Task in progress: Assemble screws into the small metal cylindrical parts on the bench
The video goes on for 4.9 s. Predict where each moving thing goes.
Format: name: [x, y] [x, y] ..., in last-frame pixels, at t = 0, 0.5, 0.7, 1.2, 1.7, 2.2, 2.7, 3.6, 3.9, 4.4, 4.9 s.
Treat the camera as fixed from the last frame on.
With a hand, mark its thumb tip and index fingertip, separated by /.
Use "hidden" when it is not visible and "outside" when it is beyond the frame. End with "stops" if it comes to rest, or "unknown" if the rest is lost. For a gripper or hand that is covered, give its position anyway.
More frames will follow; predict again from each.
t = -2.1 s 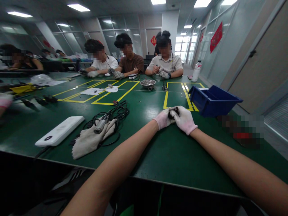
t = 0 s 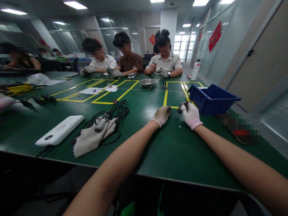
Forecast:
flanged metal shaft part: [181, 108] [185, 110] [189, 111] [183, 112] [190, 107] stops
small dark metal cylinder: [169, 109] [167, 108] [166, 107] [165, 105] [163, 107] [161, 108] [162, 107] [163, 105] [157, 102] [158, 108] [162, 105]
left hand: [172, 112]/[172, 109] [172, 114]/[173, 113] [172, 114]/[173, 113] [169, 107]/[169, 104] [165, 99]/[169, 105] [166, 102]/[165, 106] [157, 101]/[157, 104] [167, 101]/[168, 106] [162, 100]/[159, 102] [164, 108]/[161, 111] [165, 106]/[163, 106]
right hand: [183, 106]/[181, 107] [189, 102]/[186, 107] [191, 102]/[192, 107] [184, 105]/[184, 108] [172, 118]/[171, 115] [180, 115]/[183, 114] [192, 136]/[191, 134] [167, 113]/[166, 103] [171, 104]/[174, 100] [169, 96]/[172, 94] [166, 95]/[170, 97]

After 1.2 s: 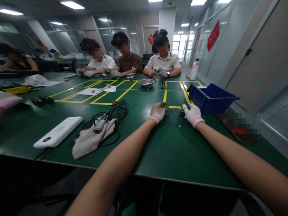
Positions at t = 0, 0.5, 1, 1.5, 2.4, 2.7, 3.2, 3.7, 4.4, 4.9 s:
flanged metal shaft part: [183, 112] [189, 107] stops
small dark metal cylinder: [164, 105] [162, 107] [161, 108] [162, 107] [163, 105] [156, 102] [158, 108] [161, 105] [163, 106] [164, 108]
left hand: [169, 107]/[169, 104] [164, 99]/[168, 105] [166, 102]/[165, 106] [157, 101]/[157, 104] [167, 101]/[167, 106] [162, 100]/[159, 102] [163, 108]/[160, 111] [164, 106]/[163, 106] [165, 109]/[162, 112] [167, 111]/[166, 107]
right hand: [184, 105]/[183, 108] [172, 118]/[171, 115] [180, 115]/[182, 113] [192, 136]/[191, 133] [166, 113]/[166, 103] [171, 104]/[173, 100] [169, 96]/[171, 94] [166, 95]/[169, 96] [191, 100]/[189, 96] [187, 100]/[187, 97]

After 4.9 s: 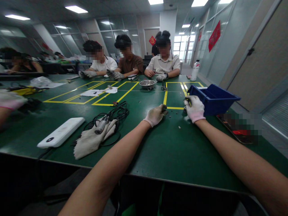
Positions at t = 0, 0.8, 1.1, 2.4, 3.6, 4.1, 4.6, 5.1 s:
small dark metal cylinder: [164, 109] [166, 111] [166, 111] [161, 106] [175, 113] [178, 112] [179, 114] [186, 118]
left hand: [167, 112]/[166, 108] [170, 117]/[169, 112] [171, 116]/[168, 112] [169, 103]/[166, 109] [174, 109]/[171, 113] [168, 110]/[167, 110] [167, 113]/[164, 104] [184, 125]/[180, 113]
right hand: [187, 101]/[186, 98] [185, 102]/[186, 100] [191, 98]/[191, 95] [181, 108]/[184, 98] [173, 114]/[170, 110] [176, 114]/[173, 111] [178, 115]/[176, 112] [185, 119]/[183, 115]

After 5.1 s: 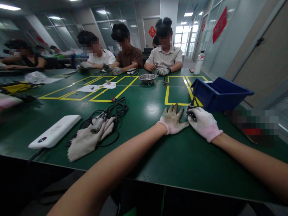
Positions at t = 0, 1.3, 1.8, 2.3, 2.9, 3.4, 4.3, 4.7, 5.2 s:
small dark metal cylinder: [191, 115] [189, 117] [185, 118] hidden hidden [174, 111] [176, 115] stops
left hand: [189, 123]/[184, 109] [184, 100]/[175, 93] [180, 87]/[172, 83] [177, 83]/[173, 79] [174, 104]/[172, 98] [172, 117]/[175, 108] [168, 108]/[168, 106] [172, 110]/[173, 112] [171, 110]/[174, 112]
right hand: [191, 116]/[189, 112] [187, 117]/[184, 114] [184, 116]/[179, 114] unknown

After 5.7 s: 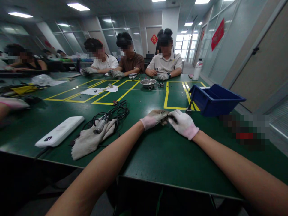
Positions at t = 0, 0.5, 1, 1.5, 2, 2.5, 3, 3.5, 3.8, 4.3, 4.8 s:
small dark metal cylinder: [172, 118] [171, 115] [172, 113] [174, 113] stops
left hand: [169, 114]/[169, 118] [170, 114]/[169, 116] [170, 113]/[169, 116] [170, 112]/[169, 114] [170, 114]/[170, 115] [169, 112]/[169, 115] [167, 110]/[168, 113] [167, 110]/[168, 112] stops
right hand: [170, 119]/[169, 116] [172, 117]/[170, 114] [174, 117]/[171, 114] stops

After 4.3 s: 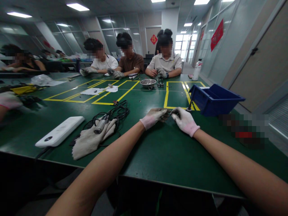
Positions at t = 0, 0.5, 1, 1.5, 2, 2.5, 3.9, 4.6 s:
left hand: [168, 110]/[170, 111] [168, 110]/[170, 111] [168, 110]/[171, 111] [169, 111]/[170, 111] [170, 110]/[172, 110] [169, 109]/[174, 111] [162, 102]/[174, 110] [160, 101]/[173, 109]

